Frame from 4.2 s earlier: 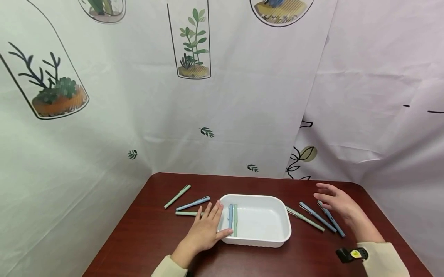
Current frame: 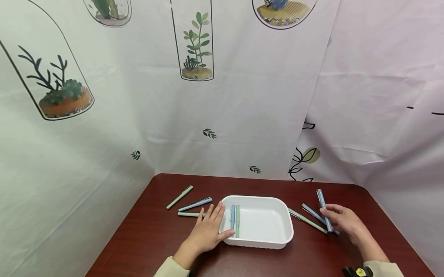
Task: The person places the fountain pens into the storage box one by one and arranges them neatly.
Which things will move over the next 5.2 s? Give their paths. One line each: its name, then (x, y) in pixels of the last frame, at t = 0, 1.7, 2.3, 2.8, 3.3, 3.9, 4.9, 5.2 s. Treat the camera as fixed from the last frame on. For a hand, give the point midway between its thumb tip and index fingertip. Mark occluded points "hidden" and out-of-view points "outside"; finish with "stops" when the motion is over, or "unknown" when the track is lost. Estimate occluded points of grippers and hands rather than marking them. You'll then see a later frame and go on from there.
blue fountain pen: (325, 211) (296, 217) (283, 217) (273, 218) (265, 218) (256, 218) (247, 221) (246, 221)
right hand: (322, 210) (292, 217) (279, 217) (269, 218) (260, 219) (251, 220) (243, 225) (243, 225)

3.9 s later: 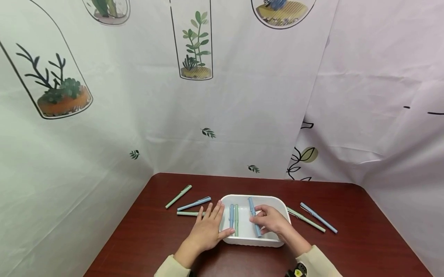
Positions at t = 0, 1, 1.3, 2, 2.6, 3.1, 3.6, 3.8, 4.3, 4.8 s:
blue fountain pen: (255, 217) (245, 219) (244, 220) stops
right hand: (250, 219) (242, 223) (241, 224) (239, 225) (240, 225) (246, 218) (264, 209) (275, 203) (297, 202) (308, 204)

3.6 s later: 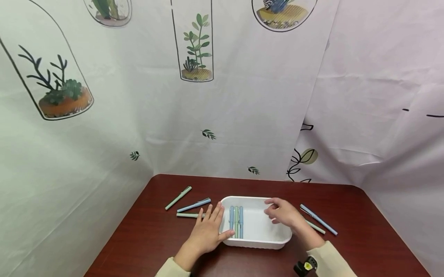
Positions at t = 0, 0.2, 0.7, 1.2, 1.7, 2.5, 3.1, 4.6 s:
blue fountain pen: (318, 219) (318, 219) (318, 219) (318, 219) (318, 219) (319, 219) (320, 218) (296, 208)
right hand: (264, 210) (275, 204) (297, 204) (308, 206) (312, 214) (312, 218) (315, 218) (292, 207)

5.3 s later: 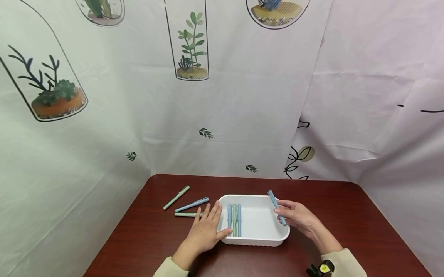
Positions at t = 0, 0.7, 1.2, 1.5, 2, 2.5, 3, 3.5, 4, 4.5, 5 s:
blue fountain pen: (277, 209) (265, 211) (257, 213) (254, 215) (250, 218) (247, 220) stops
right hand: (274, 208) (261, 213) (253, 218) (250, 220) (246, 223) (242, 223) (242, 223) (242, 224) (245, 224) (252, 215) (266, 209)

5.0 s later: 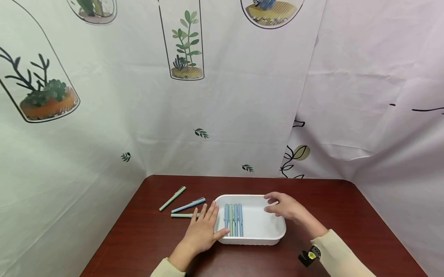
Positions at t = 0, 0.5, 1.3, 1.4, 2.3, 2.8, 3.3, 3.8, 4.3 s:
green fountain pen: (299, 216) (299, 216) (299, 216) (299, 216) (299, 216) (299, 218) (303, 214) (297, 207) (290, 205)
right hand: (263, 208) (278, 204) (294, 208) (294, 209) (297, 219) (299, 223) (300, 218) (293, 210) (286, 208)

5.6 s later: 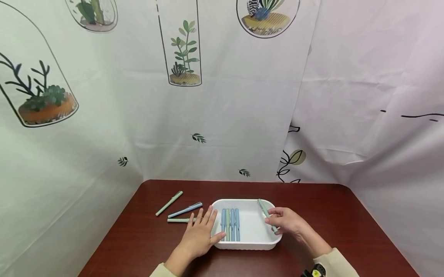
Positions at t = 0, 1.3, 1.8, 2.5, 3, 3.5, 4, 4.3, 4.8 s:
green fountain pen: (268, 216) (253, 221) (250, 223) (246, 225) stops
right hand: (264, 221) (248, 226) (246, 228) (241, 230) (242, 233) (245, 229) (254, 221) (262, 217) (271, 215)

